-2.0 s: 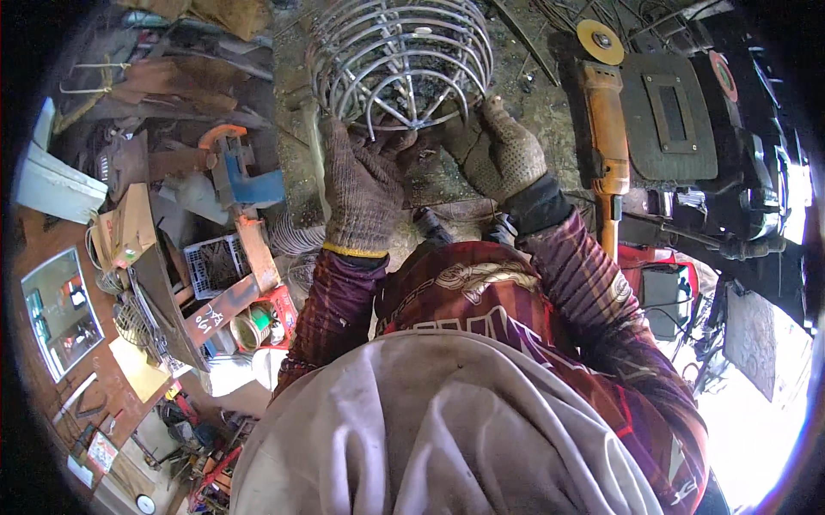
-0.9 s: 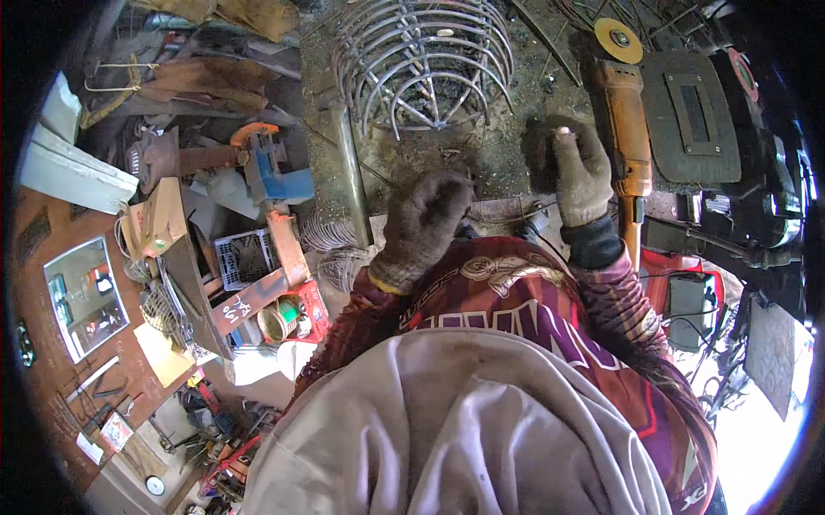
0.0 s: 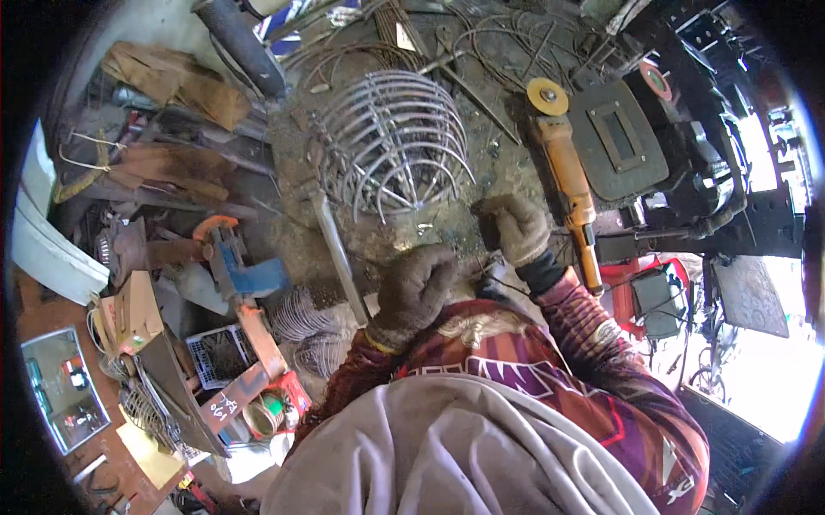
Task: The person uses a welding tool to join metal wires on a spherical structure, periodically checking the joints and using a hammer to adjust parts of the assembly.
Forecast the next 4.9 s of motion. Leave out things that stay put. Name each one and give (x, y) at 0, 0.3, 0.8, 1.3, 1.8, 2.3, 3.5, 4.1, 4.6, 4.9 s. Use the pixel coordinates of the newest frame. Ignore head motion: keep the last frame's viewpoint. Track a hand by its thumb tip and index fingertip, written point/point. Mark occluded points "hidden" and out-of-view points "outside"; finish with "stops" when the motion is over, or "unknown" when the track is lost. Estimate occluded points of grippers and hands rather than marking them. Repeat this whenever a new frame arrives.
left hand: (453, 268)/(450, 255) (456, 264)/(452, 253) (474, 311)/(471, 295) (295, 341)/(290, 330) (218, 304)/(223, 298) (222, 231)/(226, 223) (331, 38)/(335, 33) (334, 28)/(342, 17) (323, 26)/(327, 20) (265, 35)/(269, 37)
right hand: (504, 209)/(488, 208) (499, 210)/(494, 208) (481, 206)/(484, 199) (417, 274)/(425, 247) (254, 279)/(247, 253) (312, 219)/(309, 202) (303, 230)/(309, 216) (297, 238)/(308, 228) (302, 247)/(310, 236) (299, 242)/(307, 230)

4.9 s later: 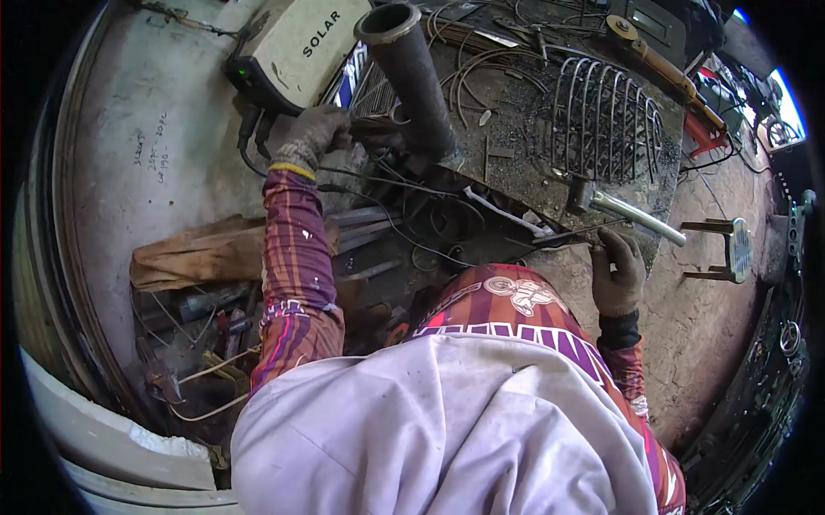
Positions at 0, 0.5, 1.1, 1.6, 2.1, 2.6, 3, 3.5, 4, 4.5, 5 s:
short thin metal rod: hidden hidden hidden (454, 177) (433, 176) (409, 173) (426, 164) hidden hidden hidden hidden
left hand: (343, 120)/(345, 123) (324, 100)/(320, 91) (375, 218)/(387, 205) (461, 259)/(462, 254) (427, 228)/(434, 231) (389, 205)/(405, 200) (423, 190)/(434, 185) (431, 172)/(436, 182) (414, 162)/(417, 165) (383, 185)/(379, 194) (383, 183)/(390, 191)
right hand: (599, 247)/(602, 229) (588, 241)/(590, 224) (529, 227)/(521, 210) (444, 207)/(451, 217) (433, 203)/(440, 209) (453, 200)/(455, 201) (466, 194)/(463, 192) (455, 192)/(456, 191) (487, 199)/(491, 177) (501, 193)/(505, 170) (475, 161)/(491, 123)

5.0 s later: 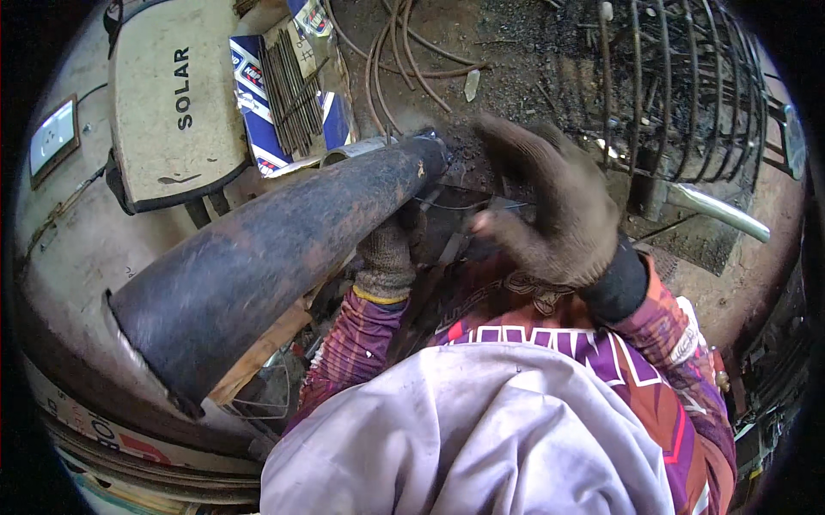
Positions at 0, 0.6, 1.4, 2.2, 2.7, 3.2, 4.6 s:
left hand: (375, 191)/(388, 188) (408, 168)/(434, 153) (417, 177)/(420, 167) (427, 196)/(383, 130) (445, 209)/(409, 145) (446, 204)/(418, 154) (414, 194)/(391, 157)
right hand: (477, 222)/(486, 125) (337, 328)/(277, 154) (426, 244)/(454, 180) (433, 218)/(444, 118) (446, 226)/(474, 132) (485, 221)/(501, 138) (518, 159)/(511, 88)

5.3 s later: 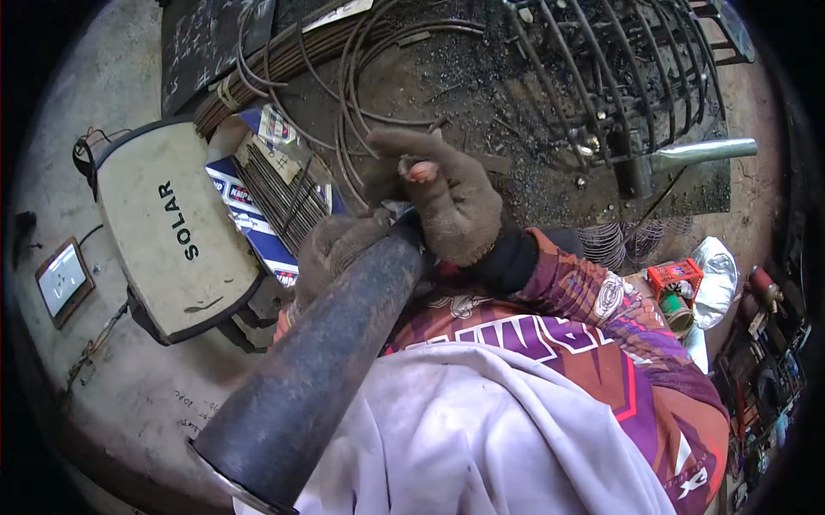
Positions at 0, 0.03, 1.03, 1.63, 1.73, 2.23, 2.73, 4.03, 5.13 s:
short thin metal rod: hidden hidden hidden hidden (442, 206) (434, 217) (420, 252) (421, 255) (423, 213)
left hand: (391, 260)/(385, 230) (390, 259)/(384, 230) (417, 284)/(389, 272) (415, 223)/(427, 217) (410, 227)/(423, 223) (415, 227)/(431, 222) (394, 261)/(411, 239) (404, 242)/(402, 215) (407, 219)/(408, 195)
right hand: (422, 167)/(381, 135) (409, 163)/(374, 140) (444, 127)/(399, 121) (489, 133)/(442, 108) (496, 156)/(463, 130) (448, 231)/(444, 203) (439, 253)/(429, 230) (452, 253)/(440, 240) (441, 213)/(440, 202)

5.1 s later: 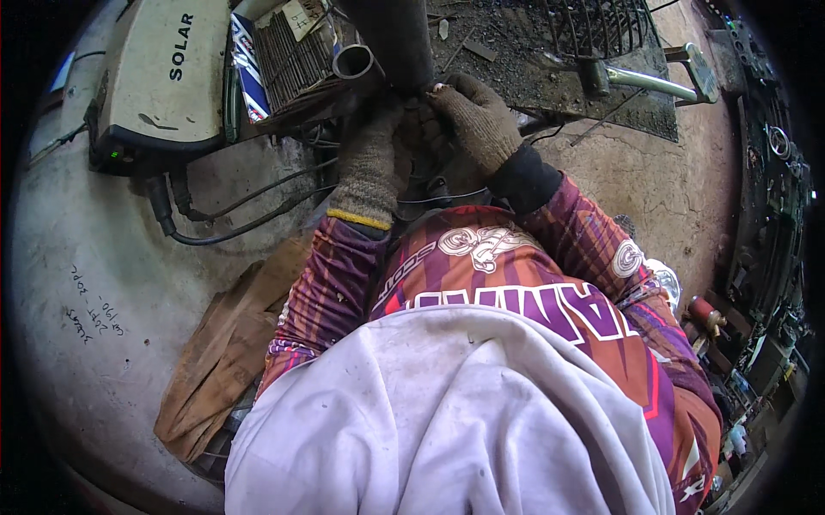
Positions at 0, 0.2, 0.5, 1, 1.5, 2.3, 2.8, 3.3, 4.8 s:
left hand: (396, 103)/(401, 89) (401, 104)/(406, 90) (396, 102)/(404, 90) (405, 106)/(388, 90) (418, 110)/(391, 56) (421, 117)/(393, 55) (420, 118)/(395, 61) (423, 115)/(398, 61) (440, 110)/(400, 76)
right hand: (435, 91)/(428, 99) (437, 89)/(430, 98) (434, 90)/(427, 98) (436, 87)/(428, 95) (433, 88)/(434, 92) (438, 86)/(432, 92) (436, 87)/(430, 93) (466, 37)/(462, 24) outside/(378, 12)

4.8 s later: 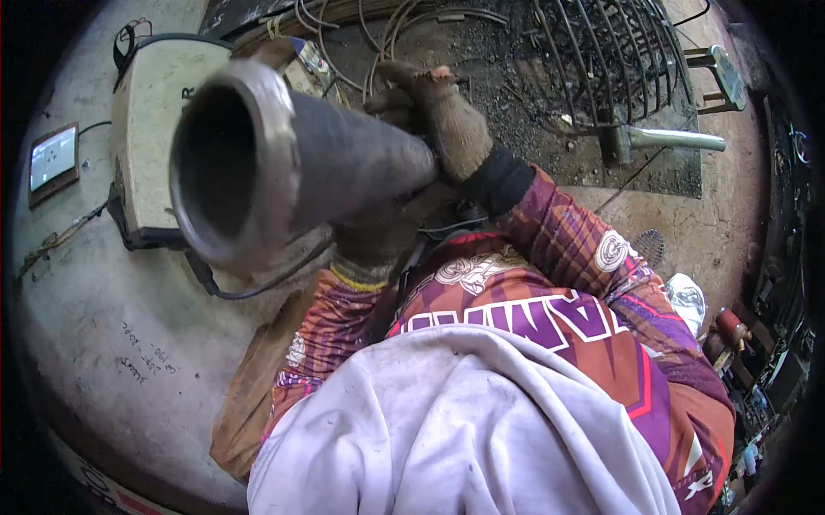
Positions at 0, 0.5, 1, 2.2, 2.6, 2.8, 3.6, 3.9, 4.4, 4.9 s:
short thin metal rod: hidden (447, 147) (439, 143) (410, 259) (412, 217) (413, 212) (423, 182) (429, 177) stops
left hand: (453, 193)/(412, 154) (445, 192)/(393, 140) (412, 231)/(359, 210) (437, 246)/(452, 241) (412, 215)/(441, 209) (393, 211)/(417, 194) (408, 183)/(416, 166) (419, 177)/(425, 161) (410, 173)/(414, 155) (413, 175)/(415, 158)
right hand: (440, 65)/(382, 77) (464, 139)/(462, 119) (446, 154)/(450, 144) (458, 232)/(448, 217) (455, 206)/(449, 193) (447, 196)/(448, 191) (441, 169)/(444, 167) stops

